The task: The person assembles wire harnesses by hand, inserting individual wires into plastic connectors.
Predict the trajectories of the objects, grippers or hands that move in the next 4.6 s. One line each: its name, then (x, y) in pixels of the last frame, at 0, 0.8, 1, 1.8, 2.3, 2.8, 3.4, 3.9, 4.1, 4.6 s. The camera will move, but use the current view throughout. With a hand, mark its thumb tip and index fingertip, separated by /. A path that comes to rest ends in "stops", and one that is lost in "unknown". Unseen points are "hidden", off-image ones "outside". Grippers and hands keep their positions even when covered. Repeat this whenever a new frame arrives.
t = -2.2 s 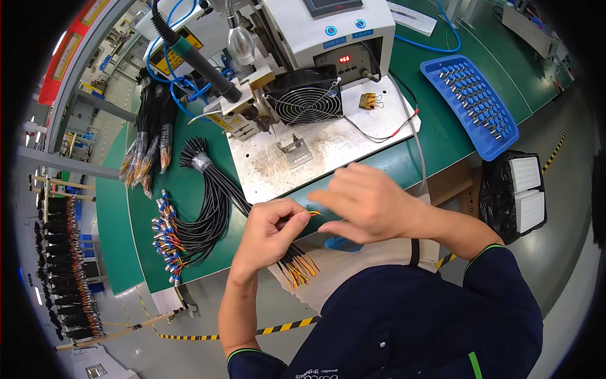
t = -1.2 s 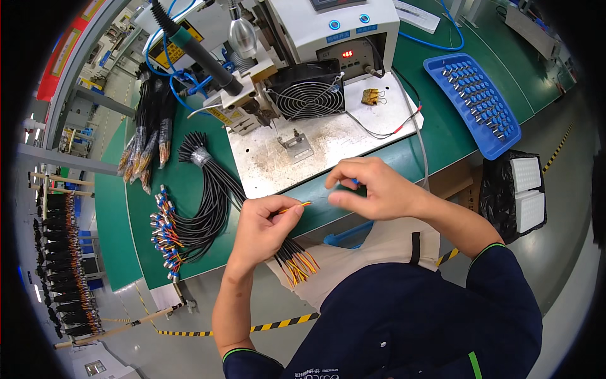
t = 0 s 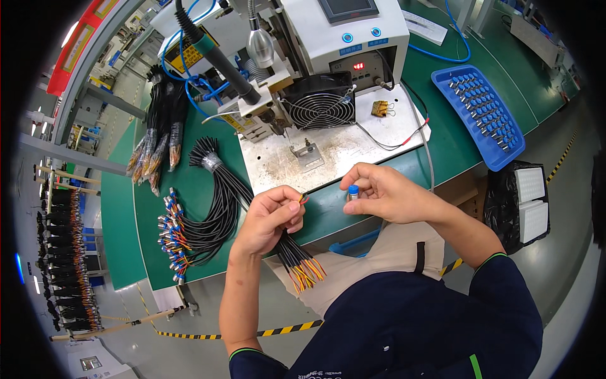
blue and silver connector: (353, 192) (339, 172) (336, 173) (309, 142) (301, 147) stops
black cable with colored wire ends: (287, 220) (279, 204) (274, 207) (271, 194) stops
left hand: (295, 203)/(297, 207) (281, 181)/(285, 177) (274, 172)/(277, 172) (280, 150)/(284, 153) (284, 155)/(286, 154) stops
right hand: (345, 208)/(339, 189) (330, 188)/(330, 170) (327, 188)/(329, 170) (309, 147)/(303, 141) (304, 152)/(298, 144) stops

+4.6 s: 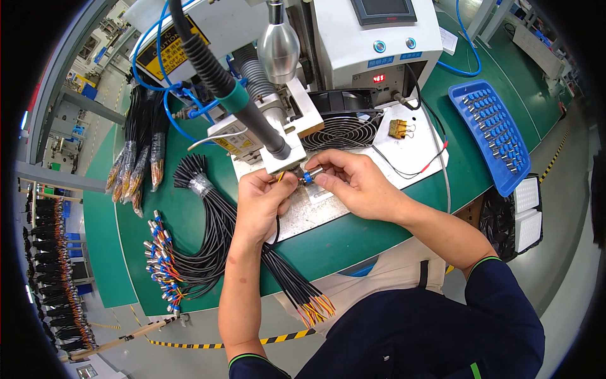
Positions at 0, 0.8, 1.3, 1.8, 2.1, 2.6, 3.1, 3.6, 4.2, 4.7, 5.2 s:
left hand: (291, 179)/(294, 177) (292, 178)/(294, 180) (284, 174)/(286, 172) (277, 174)/(282, 175) (281, 178)/(285, 174) (292, 185)/(291, 179) (276, 178)/(280, 180) (279, 178)/(280, 179) (291, 186)/(290, 179) stops

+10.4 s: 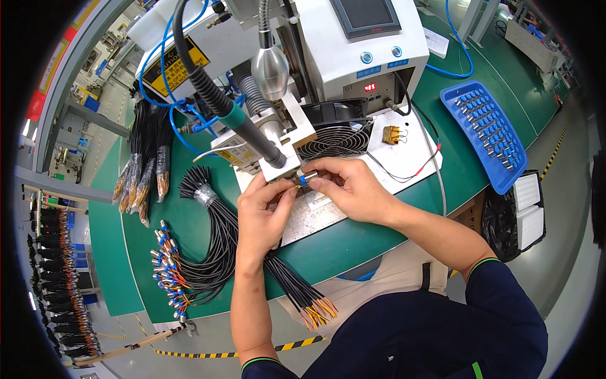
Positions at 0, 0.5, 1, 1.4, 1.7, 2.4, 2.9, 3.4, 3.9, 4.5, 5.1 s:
blue and silver connector: (307, 179) (306, 179) (306, 179) (307, 178) (310, 182) (312, 241) hidden hidden hidden hidden hidden
black cable with colored wire ends: (280, 241) (281, 240) (280, 239) (280, 237) (279, 244) (285, 262) hidden hidden hidden hidden hidden
blue and silver connector: hidden hidden hidden hidden hidden hidden hidden hidden hidden (486, 148) (411, 197)
black cable with colored wire ends: hidden hidden hidden hidden hidden hidden hidden hidden hidden (302, 258) (309, 248)
right hand: (311, 186)/(302, 173) (311, 185)/(303, 173) (311, 185)/(303, 174) (313, 186)/(303, 172) (317, 187)/(307, 175) (321, 241)/(314, 237) (334, 257)/(331, 250) (366, 265)/(363, 250) (473, 189)/(473, 184) (483, 152)/(490, 156) (406, 211)/(402, 196)

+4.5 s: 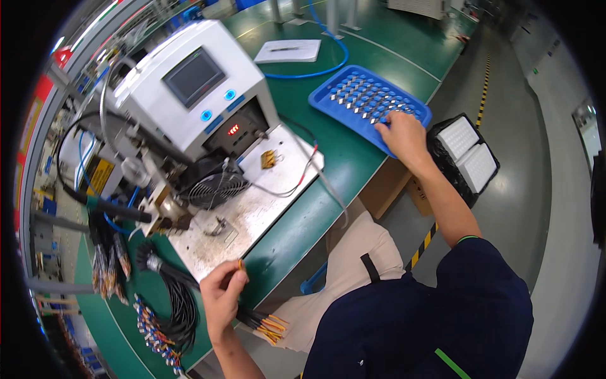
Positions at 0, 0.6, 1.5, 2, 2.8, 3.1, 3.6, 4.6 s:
blue and silver connector: (381, 121) (294, 203) (280, 248) (273, 271) (285, 186) (264, 238) (238, 217) (215, 221)
black cable with colored wire ends: (230, 284) (230, 274) (234, 289) (229, 289) (235, 291) (244, 278) (228, 276) (213, 271)
left hand: (240, 273)/(240, 265) (228, 256)/(232, 258) (211, 264)/(216, 267) (214, 268)/(223, 267) (210, 265)/(213, 275) (224, 259)/(226, 268) (204, 249)/(210, 245) (201, 236)/(206, 237)
right hand: (377, 127)/(389, 127) (292, 217)/(288, 205) outside (277, 283)/(262, 273) (286, 200)/(274, 189) (266, 246)/(253, 237) (239, 224)/(235, 216) (219, 227)/(213, 218)

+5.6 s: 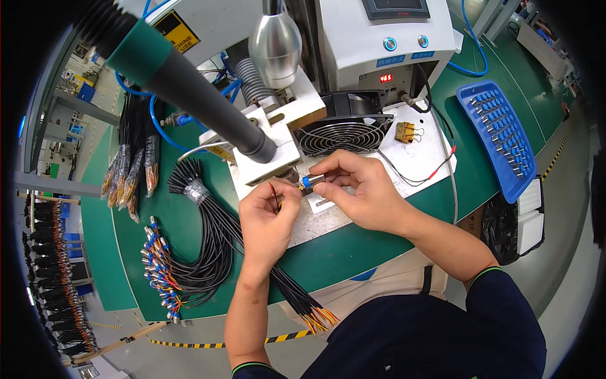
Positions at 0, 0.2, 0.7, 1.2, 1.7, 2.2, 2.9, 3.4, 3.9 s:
black cable with colored wire ends: (278, 208) (279, 209) (280, 209) (280, 208) (279, 209) (280, 209) (285, 235) (284, 237) (280, 240)
left hand: (295, 191)/(295, 195) (295, 192)/(295, 195) (295, 186)/(296, 195) (294, 187)/(296, 196) (294, 187)/(296, 195) (295, 192)/(296, 194) (269, 192)/(276, 192) (277, 189)/(286, 192) (288, 194)/(289, 196)

